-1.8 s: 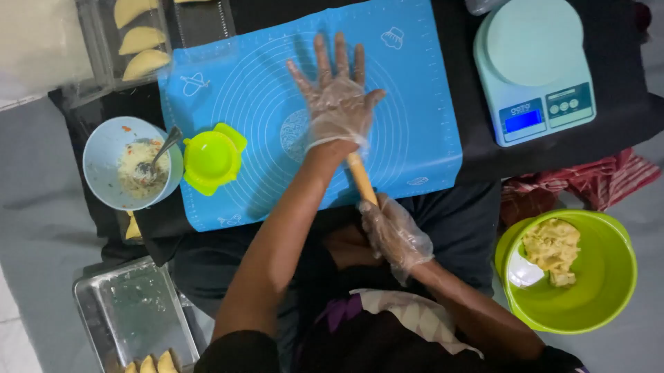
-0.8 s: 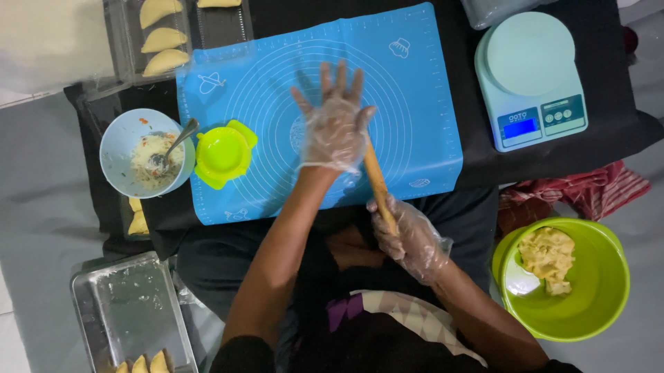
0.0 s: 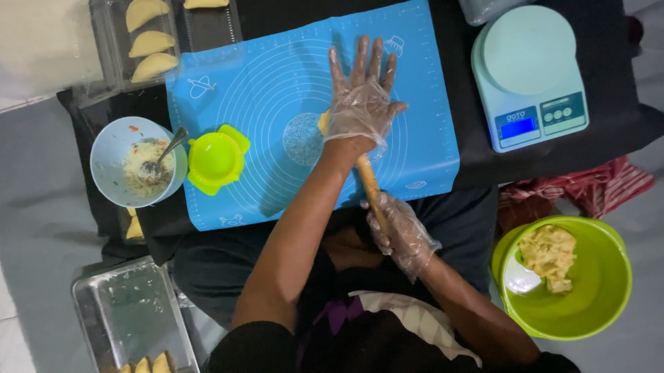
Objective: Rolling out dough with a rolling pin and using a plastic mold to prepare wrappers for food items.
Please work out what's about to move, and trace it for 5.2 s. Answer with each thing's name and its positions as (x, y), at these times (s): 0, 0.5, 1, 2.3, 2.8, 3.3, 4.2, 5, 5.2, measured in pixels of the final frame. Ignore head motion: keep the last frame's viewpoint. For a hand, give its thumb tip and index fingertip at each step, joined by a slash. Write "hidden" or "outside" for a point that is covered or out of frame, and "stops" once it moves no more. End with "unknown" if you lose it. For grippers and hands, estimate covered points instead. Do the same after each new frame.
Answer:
wooden rolling pin: (366, 171) (358, 173) (336, 165) (344, 120) (356, 110) (368, 137) (382, 158) (327, 163) (335, 149)
left hand: (404, 100)/(392, 53) (396, 97)/(380, 57) (337, 98)/(327, 65) unknown
right hand: (381, 193)/(367, 206) (359, 210)/(357, 203) (333, 209)/(332, 214) (386, 203)/(382, 193) (365, 172)/(368, 164) (378, 180)/(378, 173) (383, 193)/(382, 184) (332, 211)/(342, 209) (371, 196)/(374, 174)

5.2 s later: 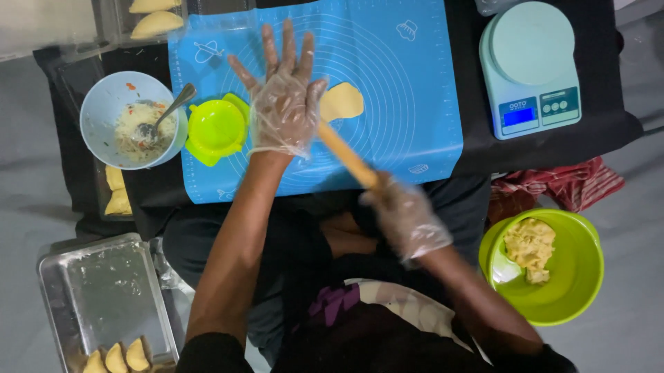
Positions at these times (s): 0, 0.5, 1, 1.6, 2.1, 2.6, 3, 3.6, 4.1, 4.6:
wooden rolling pin: (337, 145) (373, 103) (380, 122) (381, 109) (375, 126) (375, 130) (378, 102) (376, 129) (384, 113) (385, 110)
small flattened piece of dough: (339, 103) (339, 103) (339, 103) (339, 103) (339, 103) (339, 103) (339, 103) (340, 119) (347, 103) (345, 104)
left hand: (325, 78)/(311, 37) (336, 72)/(323, 45) (334, 110)/(323, 74) (336, 73)/(320, 40) (328, 109)/(316, 73) (319, 113)/(301, 82) (332, 80)/(320, 52) (327, 123)/(316, 86) (322, 86)/(307, 57) (343, 117)/(330, 89)
right hand: (370, 196)/(373, 174) (416, 114)/(413, 93) (383, 123)/(380, 112) (384, 121)/(378, 103) (381, 133)/(371, 111) (392, 139)/(379, 112) (391, 120)/(375, 88) (397, 142)/(376, 106) (403, 132)/(379, 91) (395, 117)/(384, 80)

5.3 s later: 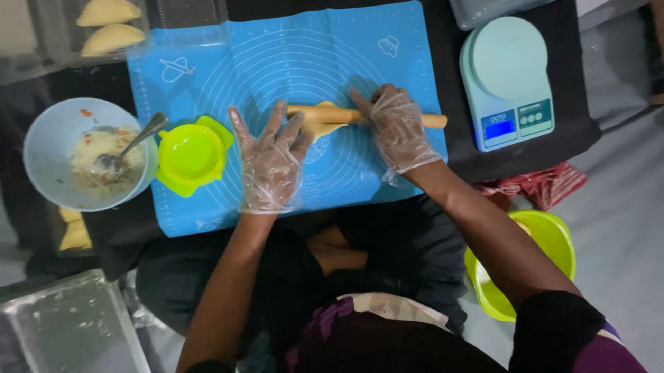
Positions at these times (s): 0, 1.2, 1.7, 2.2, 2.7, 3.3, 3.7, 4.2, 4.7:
wooden rolling pin: (363, 117) (355, 124) (348, 89) (343, 94) (332, 92) (327, 96) (336, 85) (369, 57) (365, 157)
small flattened piece of dough: (323, 119) (324, 122) (321, 123) (323, 124) (311, 128) (315, 125) (314, 125) (327, 112) (327, 112)
left hand: (308, 141)/(309, 131) (312, 171)/(322, 155) (309, 176)/(320, 158) (312, 176)/(320, 158) (311, 167)/(313, 156) (316, 167)/(315, 157) (316, 167)/(315, 156) (312, 160)/(314, 146) (373, 108)/(355, 70)
right hand: (362, 114)/(353, 92) (335, 125)/(325, 117) (320, 108)/(320, 104) (303, 102)/(300, 97) (301, 112)/(289, 101) (287, 108)/(282, 101) (287, 103)/(307, 110) (365, 65)/(361, 54) (369, 175)/(373, 165)

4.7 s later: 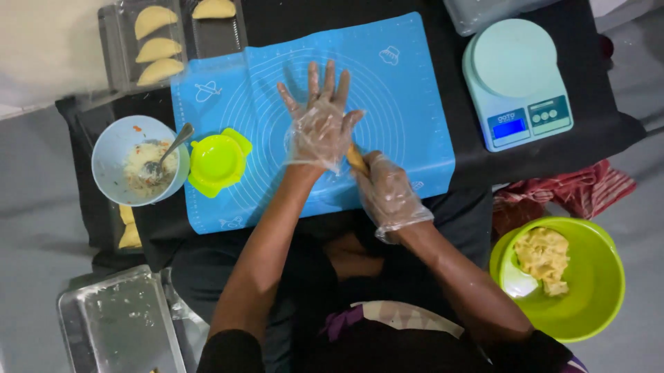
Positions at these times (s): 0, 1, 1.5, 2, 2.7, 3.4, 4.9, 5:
wooden rolling pin: (355, 157) (340, 163) (367, 169) (346, 166) (364, 136) (354, 158) (343, 156) (342, 162)
left hand: (361, 109)/(344, 74) (367, 85)/(351, 51) (438, 103)/(434, 52) (381, 89)/(369, 54) (356, 66)/(341, 39) (330, 130)/(321, 88) (334, 102)/(324, 65) (340, 106)/(326, 73)
right hand: (356, 175)/(362, 165) (343, 182)/(342, 182) (362, 191)/(357, 196) (351, 181)/(343, 191) (402, 169)/(407, 154) (392, 189)/(381, 160) (375, 201)/(370, 165) (365, 203)/(364, 168)

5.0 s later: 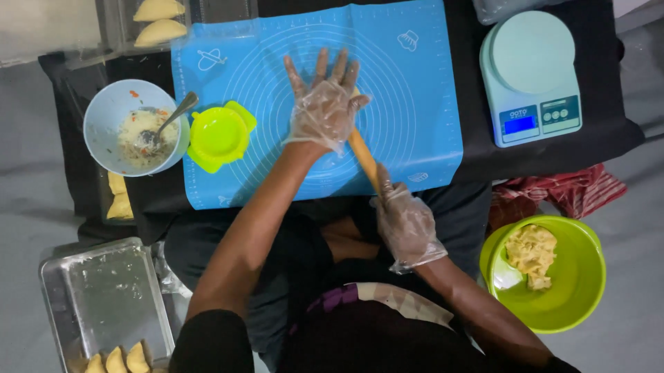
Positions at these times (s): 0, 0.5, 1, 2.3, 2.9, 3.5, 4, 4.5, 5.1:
wooden rolling pin: (363, 153) (347, 161) (351, 156) (335, 162) (341, 171) (325, 172) (343, 172) (327, 176) (371, 107)
left hand: (365, 96)/(353, 61) (339, 108)/(334, 70) (332, 99)/(323, 62) (341, 76)/(318, 44) (360, 80)/(335, 48) (321, 88)/(294, 56) (357, 83)/(325, 52) (314, 90)/(290, 64) (331, 90)/(322, 60)
right hand: (383, 197)/(386, 161) (370, 210)/(363, 174) (367, 209)/(367, 170) (341, 213)/(329, 175) (347, 211)/(346, 189) (322, 212)/(323, 211) (341, 210)/(339, 212) (325, 214)/(323, 220) (411, 105)/(413, 99)

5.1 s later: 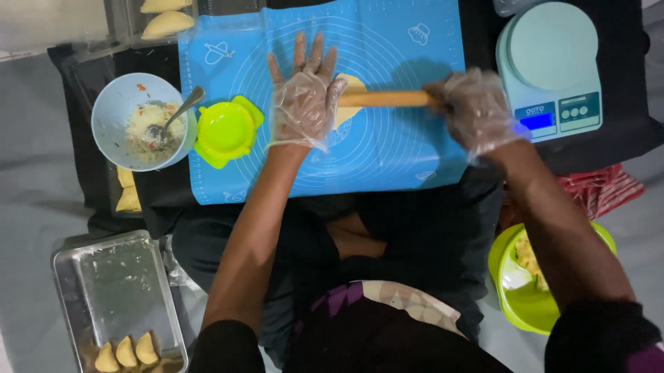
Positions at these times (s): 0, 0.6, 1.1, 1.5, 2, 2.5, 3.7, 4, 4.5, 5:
wooden rolling pin: (382, 98) (381, 84) (379, 94) (380, 100) (389, 116) (390, 73) (378, 92) (377, 84) (376, 70) (358, 64)
left hand: (341, 80)/(332, 48) (340, 105)/(331, 64) (341, 119)/(333, 78) (342, 131)/(339, 90) (351, 158)/(345, 117) (352, 95)/(343, 52) (339, 136)/(330, 94) (340, 136)/(325, 94) (323, 105)/(313, 65) (307, 92)/(307, 68)
right hand: (424, 97)/(426, 90) (365, 87)/(359, 82) (373, 105)/(361, 87) (373, 120)/(365, 100) (375, 119)/(372, 123) (379, 74)/(380, 74) (376, 98)/(370, 87) (337, 74)/(326, 45) (329, 53)/(308, 0) (316, 14)/outside

